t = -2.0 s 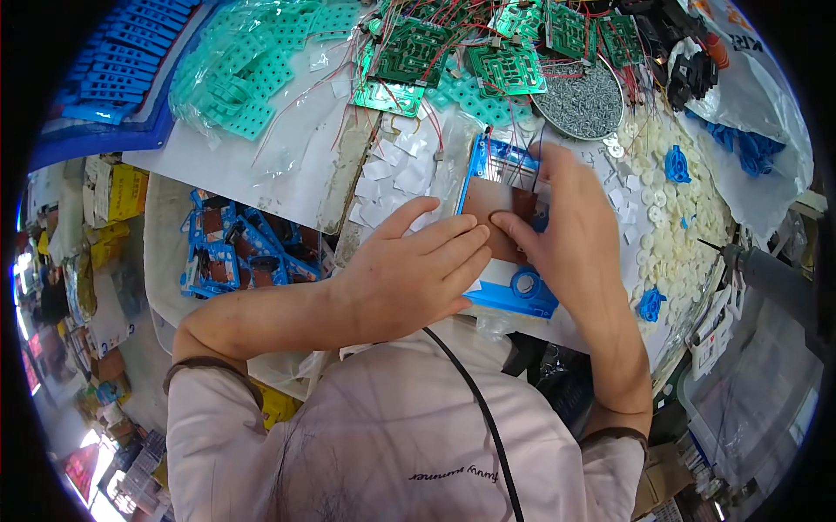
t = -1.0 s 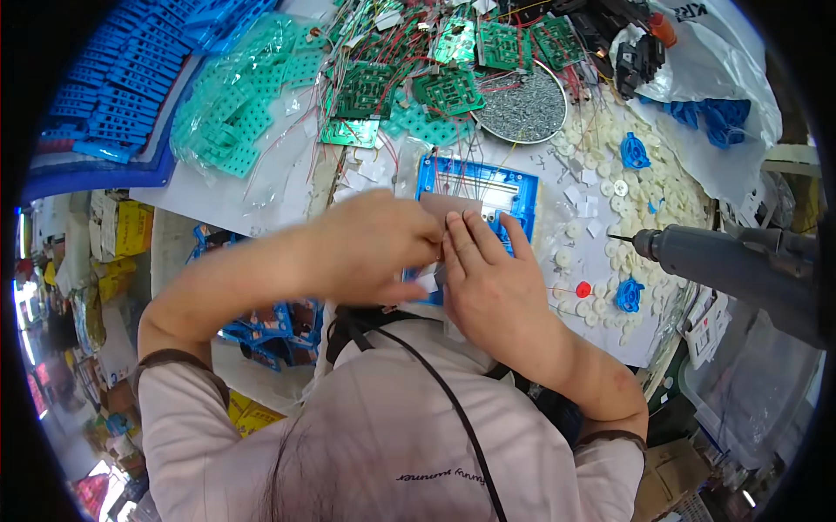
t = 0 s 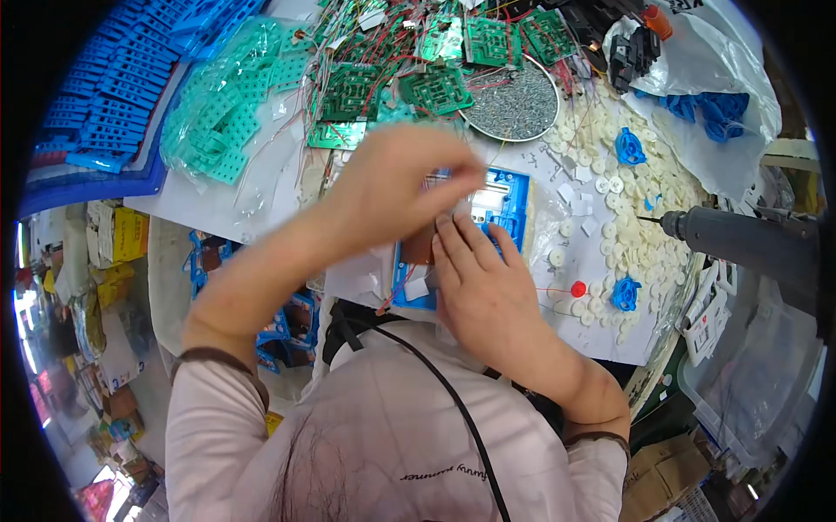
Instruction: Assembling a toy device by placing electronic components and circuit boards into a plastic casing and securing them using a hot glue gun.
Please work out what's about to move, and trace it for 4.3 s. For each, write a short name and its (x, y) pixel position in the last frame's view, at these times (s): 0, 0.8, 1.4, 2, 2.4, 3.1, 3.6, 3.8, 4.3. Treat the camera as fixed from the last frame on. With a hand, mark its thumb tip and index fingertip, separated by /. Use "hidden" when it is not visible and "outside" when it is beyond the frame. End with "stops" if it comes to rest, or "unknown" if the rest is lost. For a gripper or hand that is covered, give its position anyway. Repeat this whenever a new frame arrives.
gray electric screwdriver: (751, 245) (637, 303) (595, 308) (572, 362) (621, 349) (666, 306) (666, 292) (650, 269) (621, 248)
brown circuit board with wires: (425, 239) (443, 230) (440, 226) (435, 231) stops
left hand: (475, 179)/(478, 174) (426, 274)/(433, 269) (427, 272)/(437, 264) (431, 264)/(441, 248) (441, 274)/(454, 263) (514, 97)/(514, 93) (446, 254)/(424, 246) (425, 280)/(412, 282) (422, 284)/(417, 284)
right hand: (451, 288)/(443, 240) (515, 313)/(539, 199) (460, 307)/(480, 241) (402, 299)/(436, 267) (513, 386)/(537, 288) (576, 305)/(586, 225) (571, 278)/(586, 204) (535, 259)/(563, 181) (483, 225)/(513, 173)

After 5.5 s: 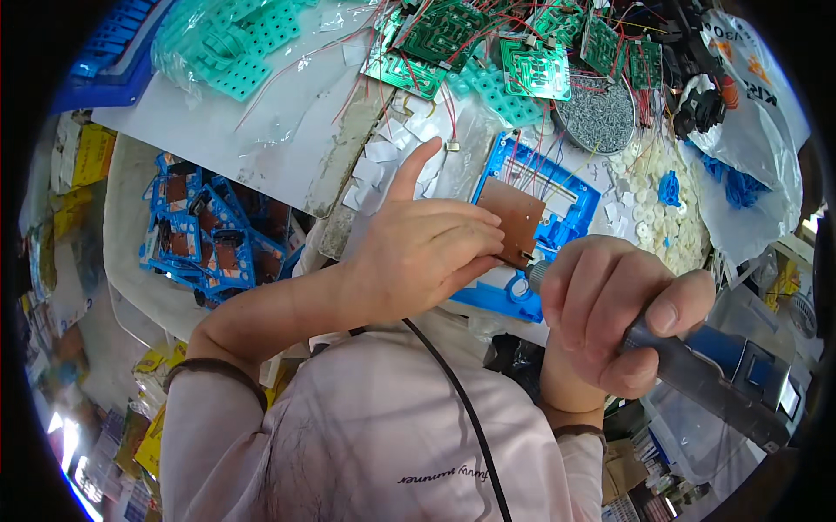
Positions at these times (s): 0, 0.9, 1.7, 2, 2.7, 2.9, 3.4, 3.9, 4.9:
gray electric screwdriver: (686, 368) (663, 265) (757, 306) stops
red wire with metal battery contacts: hidden hidden (467, 238) (480, 251) (514, 295) (518, 290) (529, 265) stops
left hand: (485, 261)/(489, 248) (460, 271)/(464, 241) (412, 211)/(410, 205) (425, 215)/(433, 179) (448, 279)/(475, 282) (456, 263)/(472, 257) (472, 244)/(484, 231) (463, 247)/(476, 235) (467, 246)/(472, 240)
right hand: (617, 400)/(659, 316) (509, 217)/(552, 182) (489, 299)/(488, 285) (476, 286)/(481, 279) (504, 285)/(505, 271) (496, 270)/(497, 251) (512, 240)/(518, 234) (506, 247)/(514, 242) (504, 256)/(514, 251)

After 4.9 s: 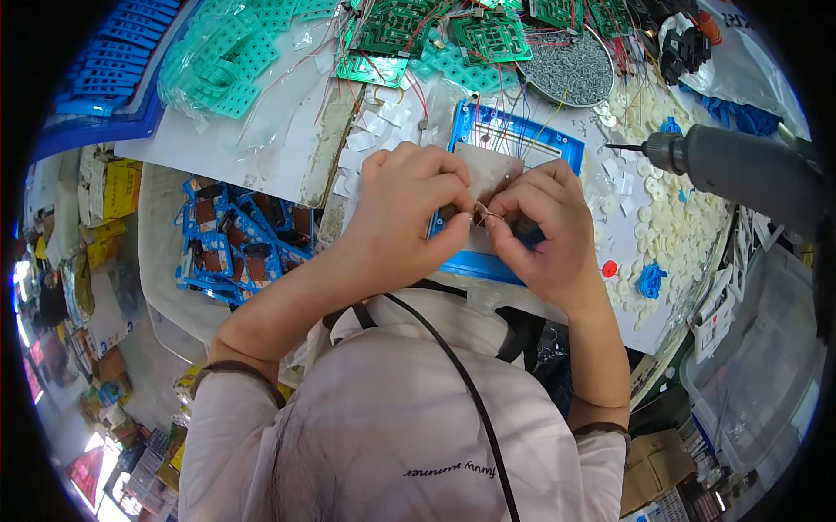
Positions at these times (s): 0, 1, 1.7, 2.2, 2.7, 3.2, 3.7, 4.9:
red wire with metal battery contacts: (481, 213) (481, 213) (479, 209) (483, 217) (486, 217) (461, 228) (468, 235) (436, 252)
left hand: (456, 219)/(458, 212) (453, 219)/(464, 209) (449, 218)/(456, 208) (458, 228)/(469, 217) (461, 222)/(469, 215) (462, 220)/(462, 212) (458, 238)/(457, 229) (407, 273)/(402, 249)
right hand: (494, 224)/(502, 217) (494, 220)/(500, 212) (498, 212)/(503, 200) (491, 231)/(497, 218) (490, 239)/(495, 227) (478, 256)/(476, 238) (487, 256)/(481, 239) (475, 296)/(478, 247)

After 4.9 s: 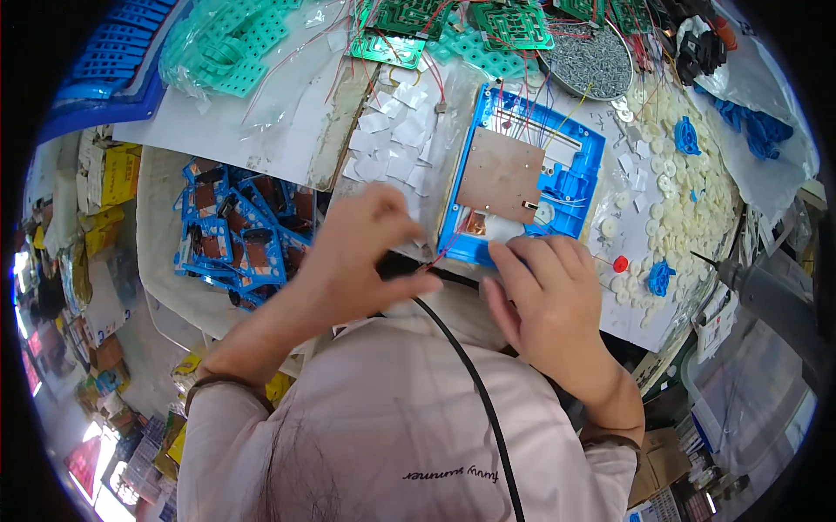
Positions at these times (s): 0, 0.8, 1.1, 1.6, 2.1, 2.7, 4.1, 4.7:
red wire with metal battery contacts: (451, 240) (462, 208) (481, 204) (523, 235) (525, 236) (510, 246) (508, 239) (508, 239)
left hand: (419, 261)/(415, 236) (451, 175)/(456, 188) (484, 216)/(483, 217) (460, 255)/(485, 238) (445, 263)/(474, 230) (448, 266)/(478, 233) (487, 246)/(514, 207) (505, 198)/(521, 171)
right hand: (489, 287)/(496, 237) (480, 290)/(468, 224) (502, 275)/(506, 224) (548, 246)/(559, 227) (555, 266)/(563, 248) (537, 284)/(544, 275) (529, 128)/(553, 138) (558, 123)/(561, 126)

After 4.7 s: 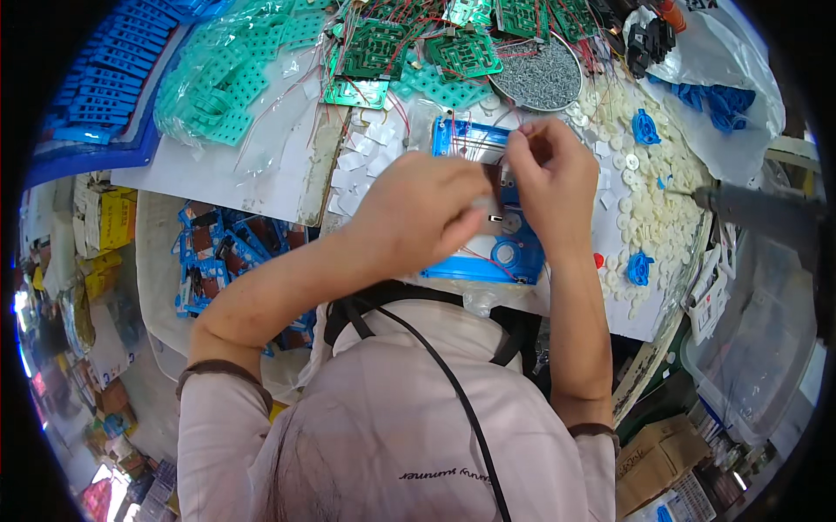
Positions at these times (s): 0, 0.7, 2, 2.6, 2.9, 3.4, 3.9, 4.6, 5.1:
left hand: (471, 214)/(481, 189) (485, 138)/(486, 116) (507, 169)/(506, 164) (489, 201)/(495, 175) (485, 219)/(495, 190) (483, 189)/(499, 178) (485, 191)/(493, 182) (484, 190)/(498, 180) (478, 180)/(478, 168)
right hand: (512, 138)/(517, 141) (472, 224)/(473, 218) (505, 215)/(509, 206) (505, 214)/(513, 210) (514, 219)/(524, 217) (525, 203)/(528, 199) (514, 190)/(520, 182) (528, 219)/(516, 193) (518, 217)/(509, 186)

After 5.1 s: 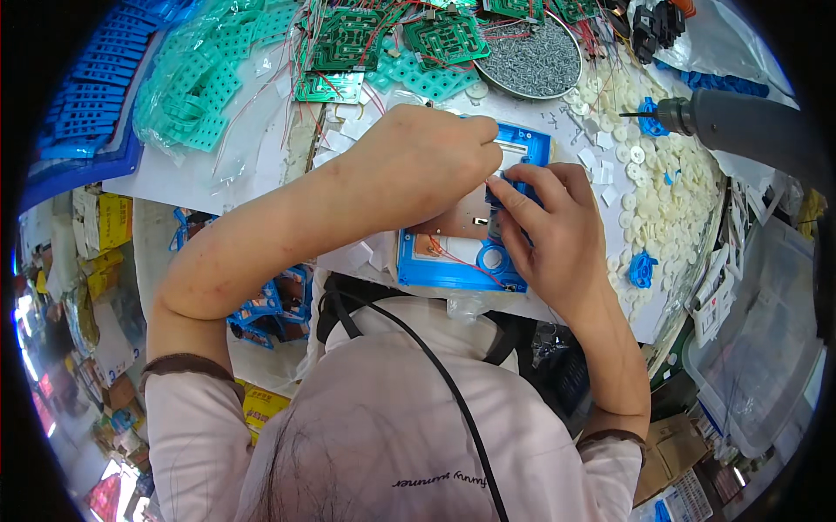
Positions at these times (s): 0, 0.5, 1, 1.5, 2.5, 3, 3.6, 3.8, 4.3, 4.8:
left hand: (466, 176)/(465, 163) (477, 182)/(479, 164) (478, 183)/(477, 167) (479, 185)/(479, 169) (480, 176)/(476, 162) (489, 169)/(492, 157) (493, 166)/(500, 155) (485, 161)/(490, 151) (485, 160)/(483, 149) (469, 143)/(489, 130)
right hand: (509, 216)/(499, 184) (507, 216)/(499, 182) (512, 220)/(504, 183) (513, 219)/(508, 185) (505, 192)/(510, 175) (556, 209)/(562, 182) (509, 212)/(510, 185) (507, 214)/(498, 186) (504, 215)/(498, 178) (513, 230)/(509, 193)

